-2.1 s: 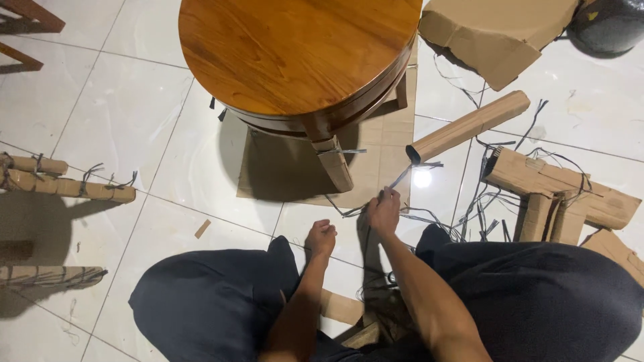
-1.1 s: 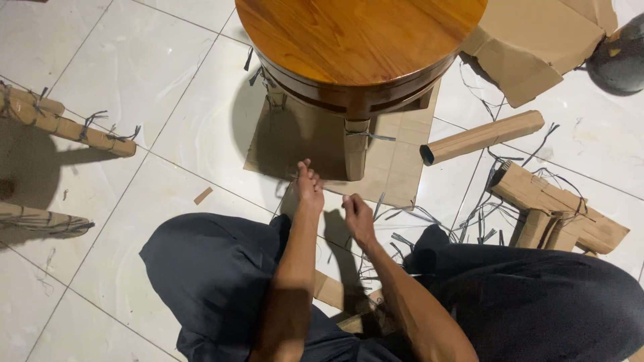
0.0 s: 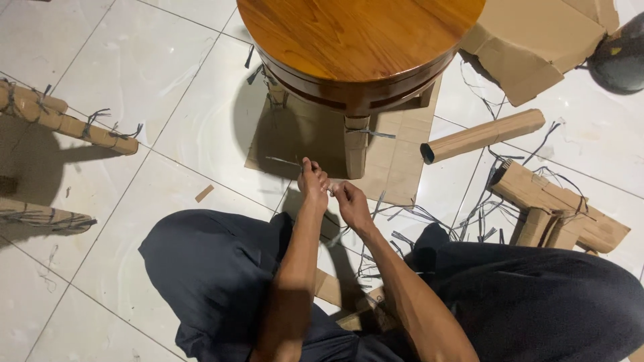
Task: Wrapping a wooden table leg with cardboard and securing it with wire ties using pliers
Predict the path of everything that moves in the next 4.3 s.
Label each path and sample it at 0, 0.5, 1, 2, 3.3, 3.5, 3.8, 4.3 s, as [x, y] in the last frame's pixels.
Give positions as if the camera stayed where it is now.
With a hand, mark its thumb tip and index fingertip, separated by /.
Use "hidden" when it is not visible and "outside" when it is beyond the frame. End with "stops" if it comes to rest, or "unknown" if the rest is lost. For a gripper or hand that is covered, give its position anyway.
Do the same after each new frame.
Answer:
gray plastic tie string: [330, 187] [362, 198] [373, 153] [359, 155] [367, 160] stops
left hand: [303, 159]/[315, 166] [297, 156]/[308, 161] [346, 155]/[343, 158] [347, 150]/[353, 158] [363, 156]/[364, 159] [364, 155]/[365, 159] [363, 156]/[364, 160] [362, 156]/[361, 151]
right hand: [335, 185]/[333, 197] [429, 176]/[419, 179] [379, 143]/[372, 139] [371, 160]/[367, 159] [367, 163]/[367, 164] [375, 161]/[370, 164] [370, 158]/[371, 156] [371, 159]/[368, 162]

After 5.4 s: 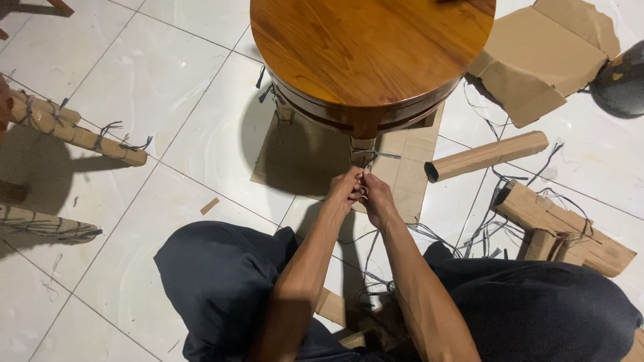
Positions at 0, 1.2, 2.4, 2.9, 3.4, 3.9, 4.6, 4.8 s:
gray plastic tie string: [361, 175] [363, 175] [359, 166] [360, 167] [360, 163] stops
left hand: [362, 171]/[360, 178] [357, 171]/[355, 179] [340, 173]/[343, 182] [344, 174]/[346, 184] [350, 171]/[348, 171] [350, 162]/[348, 163] [350, 159]/[351, 166] [355, 163]/[354, 164]
right hand: [366, 174]/[360, 176] [391, 170]/[385, 170] [387, 168]/[395, 147] [376, 159]/[371, 171] [373, 161]/[369, 166] stops

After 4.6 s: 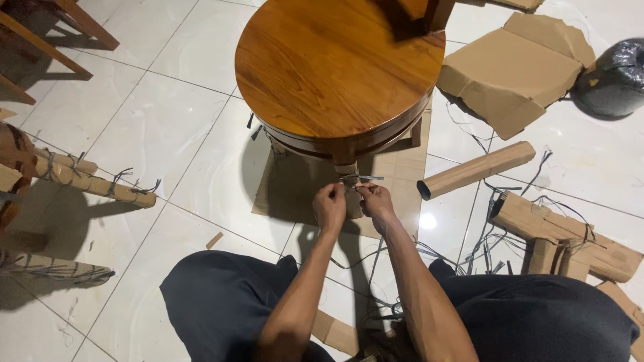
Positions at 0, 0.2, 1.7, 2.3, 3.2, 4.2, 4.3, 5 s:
left hand: [340, 185]/[342, 191] [346, 188]/[345, 190] [354, 192]/[351, 195] [357, 189]/[364, 204] [344, 195]/[350, 200] [357, 190]/[356, 189] stops
right hand: [358, 187]/[357, 190] [359, 187]/[358, 190] [364, 186]/[359, 193] [365, 183]/[359, 187] [357, 186]/[363, 202] [369, 187]/[367, 192] [368, 193]/[366, 198] [363, 189]/[371, 176]

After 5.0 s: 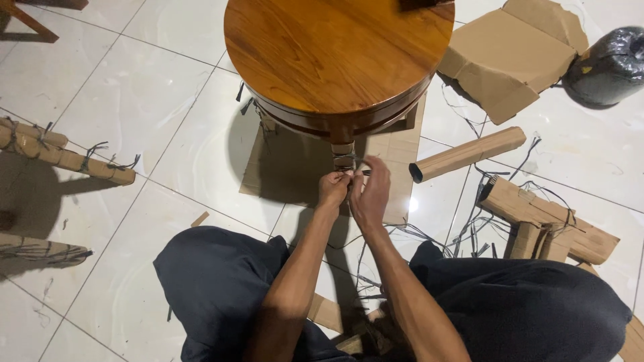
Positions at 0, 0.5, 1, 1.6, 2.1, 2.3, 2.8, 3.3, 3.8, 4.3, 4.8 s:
right hand: [361, 172]/[369, 159] [355, 173]/[357, 180] [355, 178]/[356, 187] [359, 175]/[360, 181] [353, 172]/[353, 176] [352, 173]/[353, 175] [355, 174]/[353, 173] [355, 174]/[353, 177] [368, 173]/[370, 169] [358, 174]/[355, 176] [370, 163]/[365, 165]

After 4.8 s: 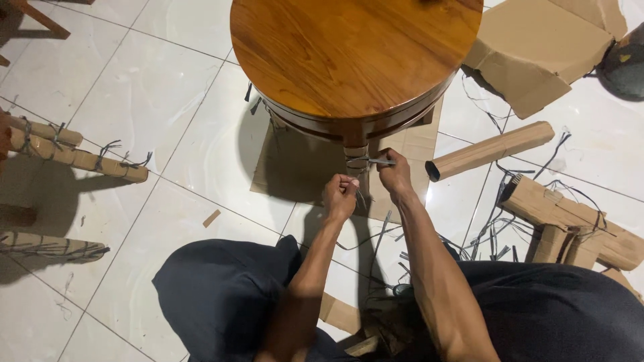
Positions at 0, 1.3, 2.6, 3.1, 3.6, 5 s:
round wooden table: [355, 52] [355, 52] [355, 52] [355, 52] [355, 52] [408, 55]
left hand: [356, 182]/[353, 181] [359, 172]/[359, 173] [365, 174]/[364, 176] [361, 175]/[354, 174] [363, 176]/[361, 173] [433, 163]/[436, 160]
right hand: [381, 160]/[375, 161] [368, 179]/[363, 184] [372, 173]/[368, 177] [370, 171]/[366, 177] [369, 170]/[365, 176] [504, 134]/[504, 113]

